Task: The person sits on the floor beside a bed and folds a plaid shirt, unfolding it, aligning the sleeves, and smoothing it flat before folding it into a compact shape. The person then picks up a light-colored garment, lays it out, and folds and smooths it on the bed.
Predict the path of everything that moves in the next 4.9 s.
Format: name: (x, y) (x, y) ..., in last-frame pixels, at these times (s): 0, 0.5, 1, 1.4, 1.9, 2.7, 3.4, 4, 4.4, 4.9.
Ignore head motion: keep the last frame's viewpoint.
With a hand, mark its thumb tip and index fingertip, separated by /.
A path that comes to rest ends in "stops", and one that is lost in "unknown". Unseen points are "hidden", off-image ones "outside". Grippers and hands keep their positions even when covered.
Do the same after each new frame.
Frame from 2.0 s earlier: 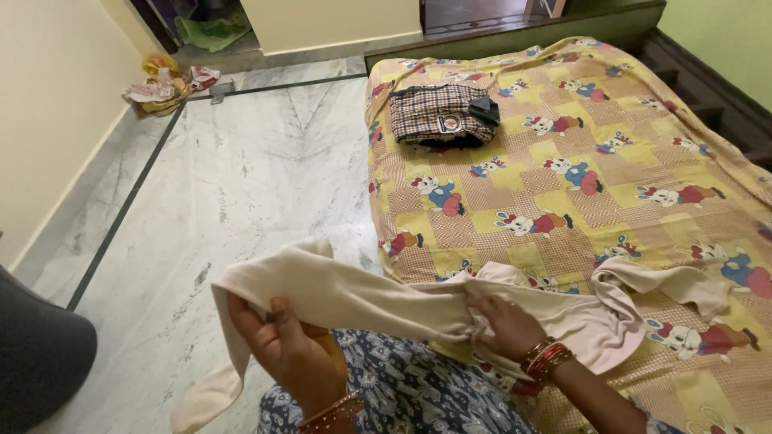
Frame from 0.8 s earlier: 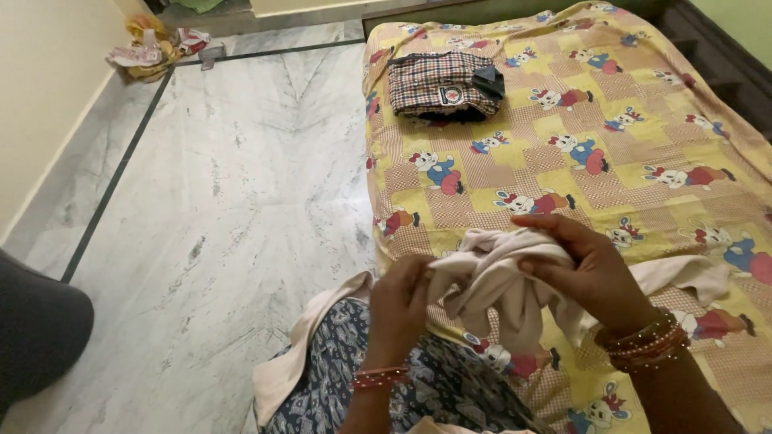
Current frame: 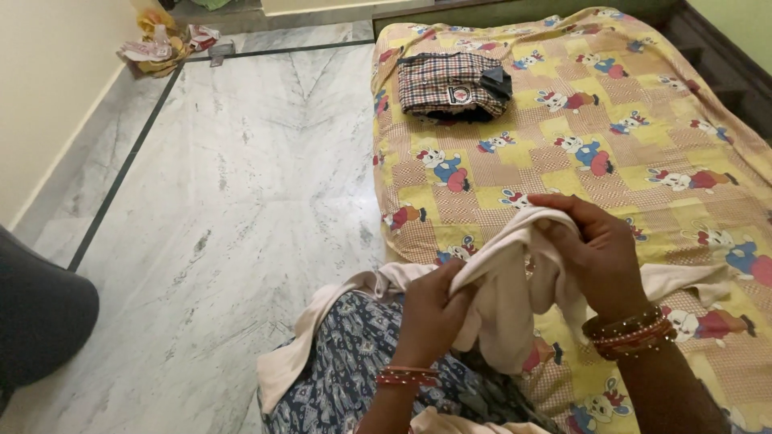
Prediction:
cream leggings: (507, 283) (451, 284) (482, 289) (485, 306) (440, 306) (518, 248) (494, 301) (478, 301) (464, 261) outside
left hand: (478, 283)/(474, 275) (420, 252)/(435, 230) (453, 265)/(442, 239) (481, 298)/(473, 259) (358, 259)/(350, 259) (497, 266)/(480, 252) (476, 269)/(471, 249) (483, 274)/(461, 237) (390, 172)/(398, 164) (363, 19)/outside
right hand: (540, 224)/(532, 200) (470, 316)/(465, 235) (504, 263)/(490, 248) (492, 279)/(483, 267) (503, 301)/(497, 287) (584, 201)/(548, 183) (508, 295)/(511, 249) (466, 359)/(447, 301) (496, 221)/(504, 234) (567, 80)/(555, 91)

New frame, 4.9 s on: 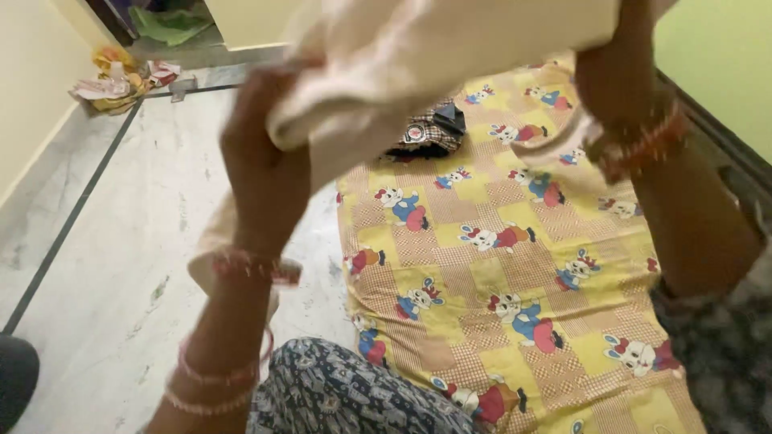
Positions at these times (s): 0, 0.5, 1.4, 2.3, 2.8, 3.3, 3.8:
cream leggings: (410, 66) (478, 277) (463, 296) (443, 269) (449, 304) (444, 307) (452, 294)
left hand: (295, 108)/(304, 78) (338, 332)/(352, 310) (339, 274)/(336, 269) (446, 332)/(433, 304) (429, 294)/(417, 269) (415, 291)/(424, 281) (459, 318)/(454, 298)
right hand: (511, 144)/(501, 150) (549, 288)/(524, 269) (520, 323)/(465, 291) (466, 271)/(460, 235) (447, 311)/(430, 268) (453, 313)/(437, 293) (468, 299)/(478, 294)

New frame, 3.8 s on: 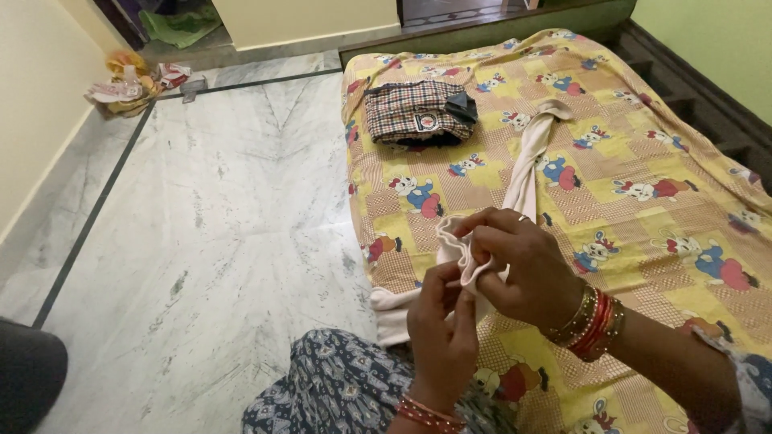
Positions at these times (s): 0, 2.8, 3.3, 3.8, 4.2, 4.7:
cream leggings: (464, 263) (464, 96) (601, 121) (599, 236) (545, 255) (535, 262)
left hand: (471, 285)/(466, 267) (424, 276)/(404, 257) (357, 257)/(354, 252) (378, 208)/(367, 211) (398, 245)/(380, 230) (351, 251)/(346, 256)

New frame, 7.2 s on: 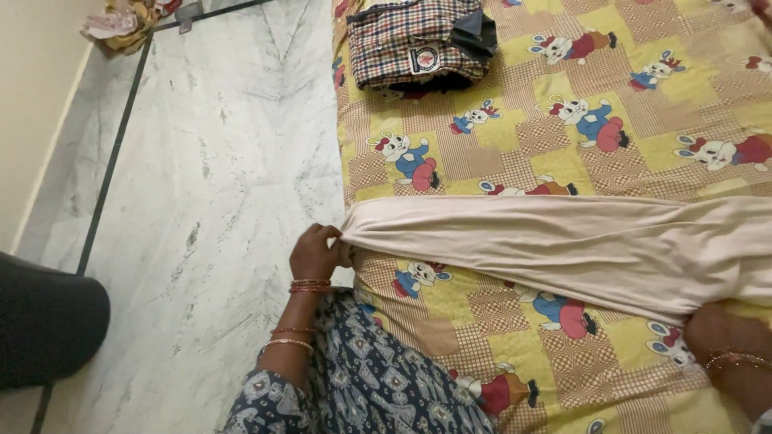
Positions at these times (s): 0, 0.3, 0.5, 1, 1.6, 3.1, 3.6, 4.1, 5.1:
cream leggings: (561, 244) (561, 242) (567, 245) (577, 250) (586, 256) (557, 249) (560, 250) (514, 290) (570, 291)
left hand: (339, 238)/(337, 234) (325, 214)/(320, 214) (331, 268)/(335, 261) (405, 239)/(400, 227) (442, 187)/(433, 196) (340, 242)/(341, 253) (328, 232)/(307, 224) (259, 250)/(229, 241) (438, 292)/(427, 257)

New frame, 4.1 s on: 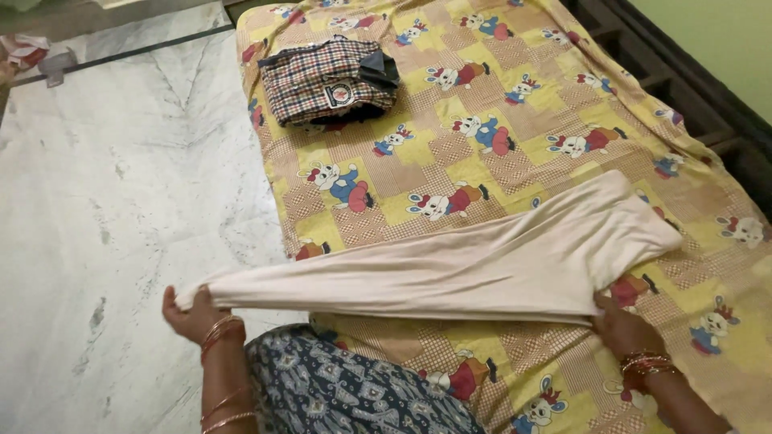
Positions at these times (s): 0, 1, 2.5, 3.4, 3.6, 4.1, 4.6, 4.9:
cream leggings: (458, 272) (500, 263) (497, 267) (478, 273) (482, 277) (449, 274) stops
left hand: (205, 292)/(167, 290) (395, 291)/(379, 261) (388, 289)/(366, 268) (375, 291)/(367, 267) (377, 291)/(359, 266) (330, 277)/(320, 266) (328, 281)/(318, 266) (338, 291)/(327, 267)
right hand: (596, 315)/(597, 296) (537, 255)/(515, 263) (545, 262)/(552, 267) (580, 229)/(582, 225) (584, 252)/(596, 243) (561, 253)/(566, 250) (542, 238)/(542, 243) (553, 257)/(570, 235)

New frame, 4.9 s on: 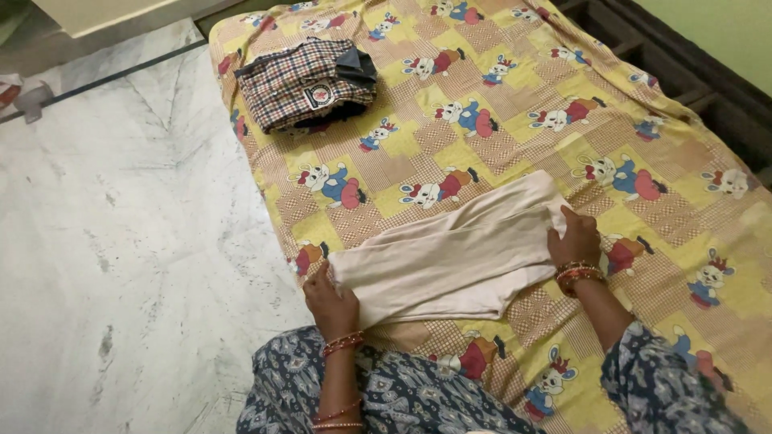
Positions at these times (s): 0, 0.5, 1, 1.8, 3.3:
left hand: (338, 284)/(325, 261) (363, 258)/(356, 248) (364, 244)/(347, 253) (405, 225)/(400, 217) (303, 347)/(292, 324)
right hand: (548, 230)/(563, 207) (512, 251)/(524, 219) stops

